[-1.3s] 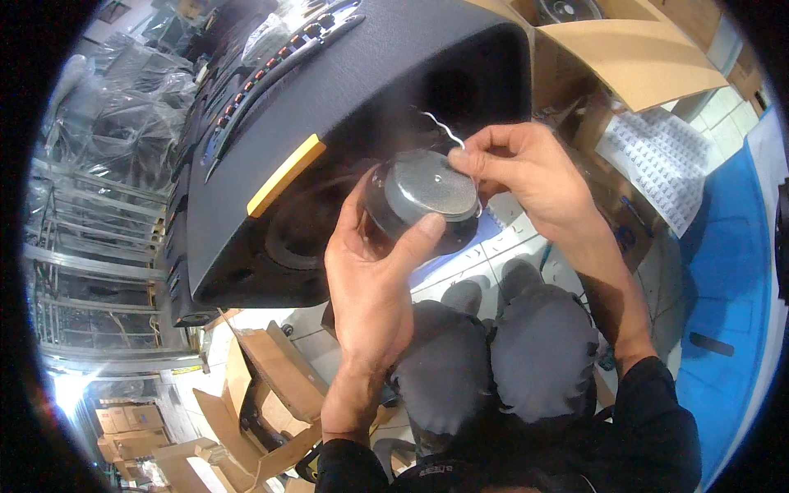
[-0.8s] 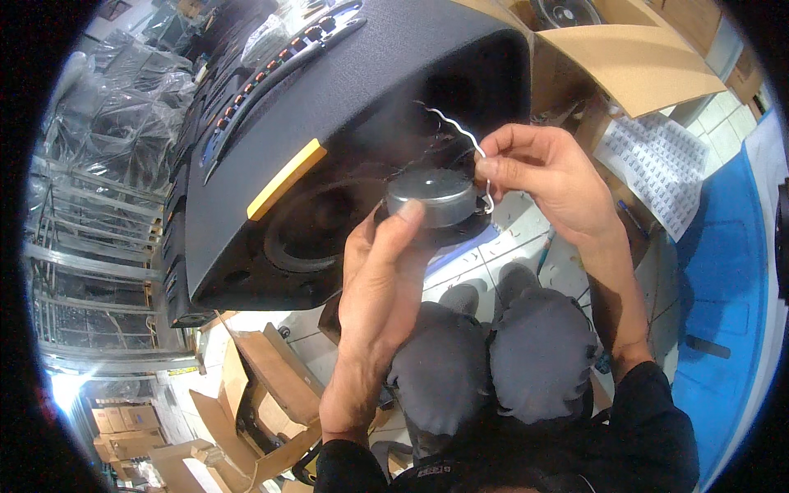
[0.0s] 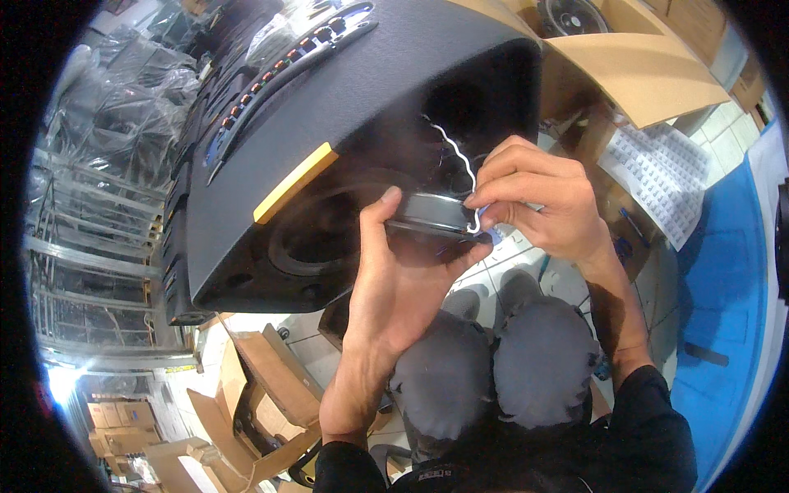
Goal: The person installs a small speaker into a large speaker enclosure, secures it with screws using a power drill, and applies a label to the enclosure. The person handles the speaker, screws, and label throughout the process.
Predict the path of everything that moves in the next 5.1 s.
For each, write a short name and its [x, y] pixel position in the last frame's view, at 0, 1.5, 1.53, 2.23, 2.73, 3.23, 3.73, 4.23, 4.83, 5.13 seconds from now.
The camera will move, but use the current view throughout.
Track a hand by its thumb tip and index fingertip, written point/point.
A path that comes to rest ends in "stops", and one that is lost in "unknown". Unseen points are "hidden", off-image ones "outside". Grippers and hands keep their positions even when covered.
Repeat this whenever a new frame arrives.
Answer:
small round speaker driver: [433, 219] [437, 233] [437, 233] [441, 223] [444, 220] [450, 207] [488, 183] [508, 152] [502, 148] [495, 145]
twisted white wire: [464, 160] [443, 140] [443, 140] [447, 127] [446, 121] [476, 141] [486, 119] [500, 101] [499, 100] [493, 100]
left hand: [382, 193]/[443, 195] [402, 211]/[444, 210] [403, 208]/[444, 209] [400, 203]/[445, 203] [401, 198]/[446, 199] [401, 182]/[469, 186] [437, 175]/[508, 161] [451, 161]/[539, 131] [457, 156]/[542, 122] [447, 156]/[525, 116]
right hand: [482, 217]/[475, 199] [482, 235]/[490, 218] [482, 233]/[490, 215] [491, 225]/[500, 199] [497, 211]/[505, 189] [512, 135]/[512, 153] [542, 126]/[528, 129] [532, 175]/[546, 108] [511, 119]/[507, 98] [510, 115]/[521, 98]

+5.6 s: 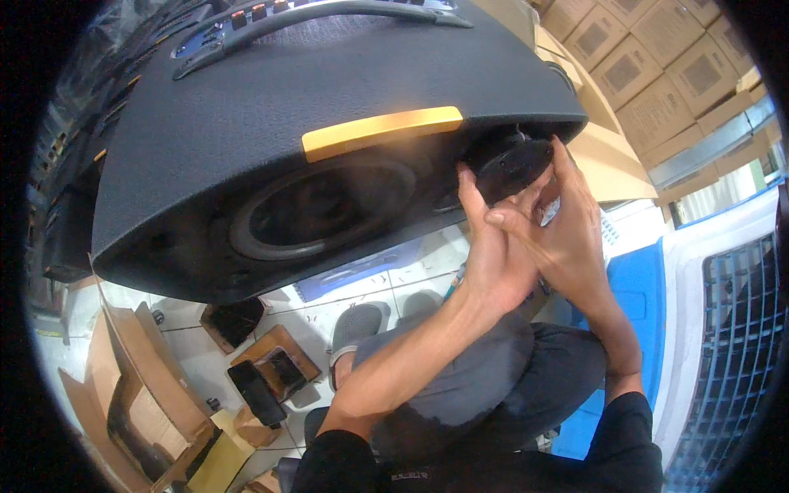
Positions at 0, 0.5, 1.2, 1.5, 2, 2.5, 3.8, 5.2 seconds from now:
small round speaker driver: [512, 166] [514, 161] [509, 161] [513, 156] [513, 151] [515, 149] [532, 145] [559, 172]
twisted white wire: [520, 132] hidden hidden hidden hidden hidden hidden [596, 141]
left hand: [458, 167]/[555, 166] [451, 170]/[554, 165] [444, 172]/[544, 163] [445, 165]/[548, 163] [450, 162]/[552, 168] [469, 156]/[529, 181] [503, 200]/[501, 191] [497, 213]/[494, 192]
right hand: [498, 212]/[556, 141] [483, 198]/[552, 147] [491, 192]/[552, 140] [498, 182]/[554, 139] [519, 165]/[552, 141] [498, 175]/[551, 136] [491, 151]/[563, 131] [563, 160]/[571, 146]

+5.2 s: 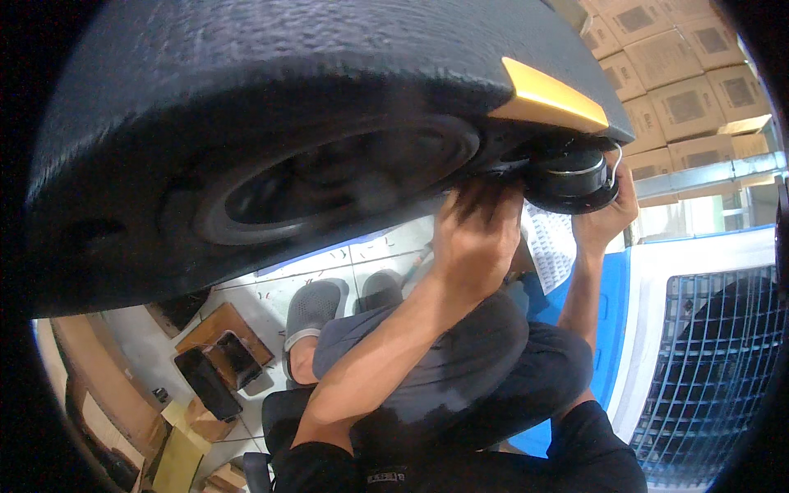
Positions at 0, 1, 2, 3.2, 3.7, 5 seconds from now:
small round speaker driver: [572, 176] [572, 171] [567, 165] [546, 176] [540, 176] [557, 165]
left hand: [510, 208]/[516, 186] [516, 196]/[524, 177] [517, 188]/[517, 172] [512, 212]/[519, 187] [511, 214]/[519, 186] [507, 181]/[502, 176]
right hand: [578, 166]/[591, 155] [577, 168]/[588, 147] [575, 165]/[583, 147] [566, 209]/[567, 180] [517, 197]/[557, 175] [598, 189]/[624, 160]

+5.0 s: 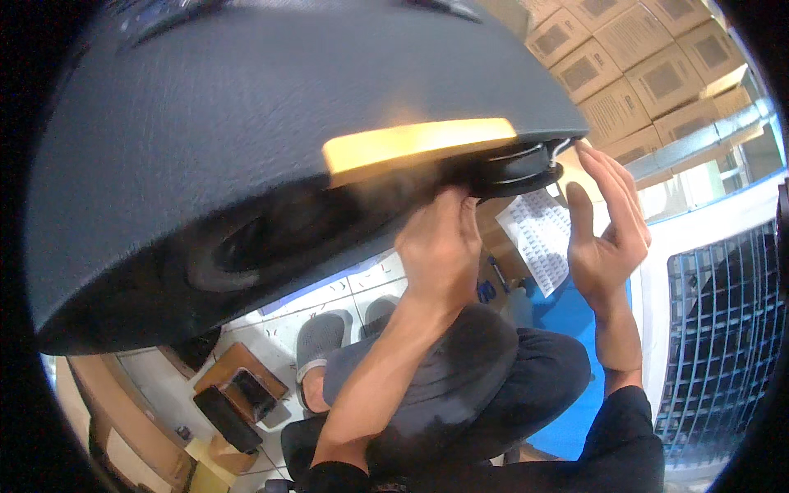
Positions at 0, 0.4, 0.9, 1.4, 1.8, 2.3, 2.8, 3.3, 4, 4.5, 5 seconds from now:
small round speaker driver: [517, 173] [502, 177] [495, 180] [497, 181] [495, 178] [498, 176] [497, 174] [489, 173] [454, 155] [470, 142] [470, 142]
twisted white wire: [558, 149] [543, 154] [532, 154] hidden hidden hidden hidden hidden hidden hidden hidden
left hand: [470, 197]/[463, 194] [453, 198]/[446, 196] [449, 200]/[445, 196] [447, 201]/[442, 198] [449, 198]/[441, 198] [459, 189]/[446, 191] [460, 184]/[443, 188] [452, 176]/[437, 186] [458, 144]/[497, 37] [465, 126]/[492, 48] [447, 115]/[477, 38]
right hand: [559, 189]/[579, 154] [544, 182]/[563, 148] [538, 167]/[538, 146] [526, 154]/[525, 153] [525, 151]/[531, 152] [518, 171]/[532, 147] [520, 161]/[541, 150] [464, 191]/[505, 157] [404, 180]/[468, 137] [441, 185]/[505, 142] [486, 136]/[485, 121]

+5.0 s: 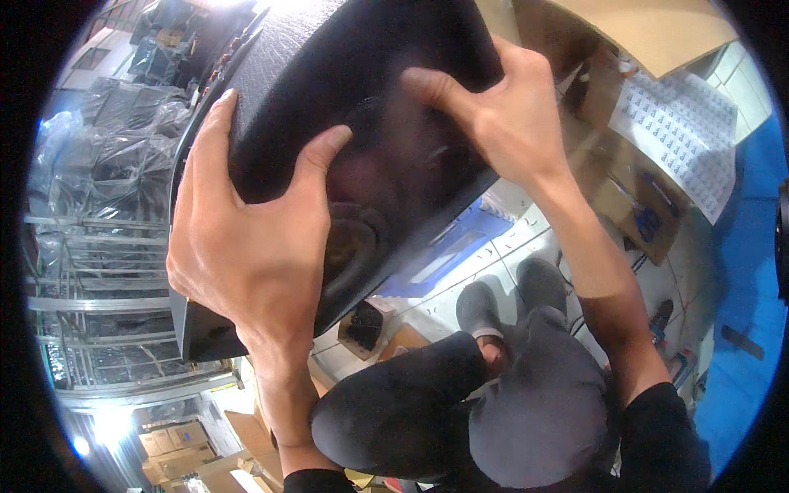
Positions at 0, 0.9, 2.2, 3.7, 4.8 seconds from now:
left hand: [310, 135]/[229, 96] [308, 134]/[230, 102] [304, 141]/[228, 112] [341, 148]/[228, 100] [354, 143]/[232, 108]
right hand: [402, 86]/[426, 52] [408, 74]/[419, 40] [403, 135]/[445, 19] [395, 121]/[468, 47] [397, 121]/[465, 42]

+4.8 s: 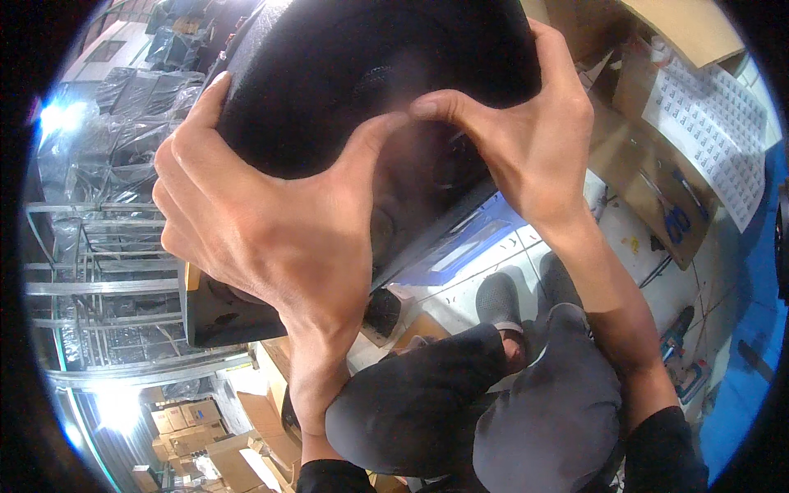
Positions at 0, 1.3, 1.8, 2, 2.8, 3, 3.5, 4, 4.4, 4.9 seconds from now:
left hand: [368, 122]/[228, 86] [360, 121]/[212, 95] [363, 124]/[218, 94] [363, 123]/[220, 92] [366, 122]/[224, 93] [364, 122]/[224, 89] [361, 121]/[218, 92] [360, 122]/[217, 92] [360, 123]/[218, 91] [365, 122]/[224, 88]
right hand: [416, 97]/[491, 12] [418, 133]/[507, 58] [417, 125]/[505, 60] stops

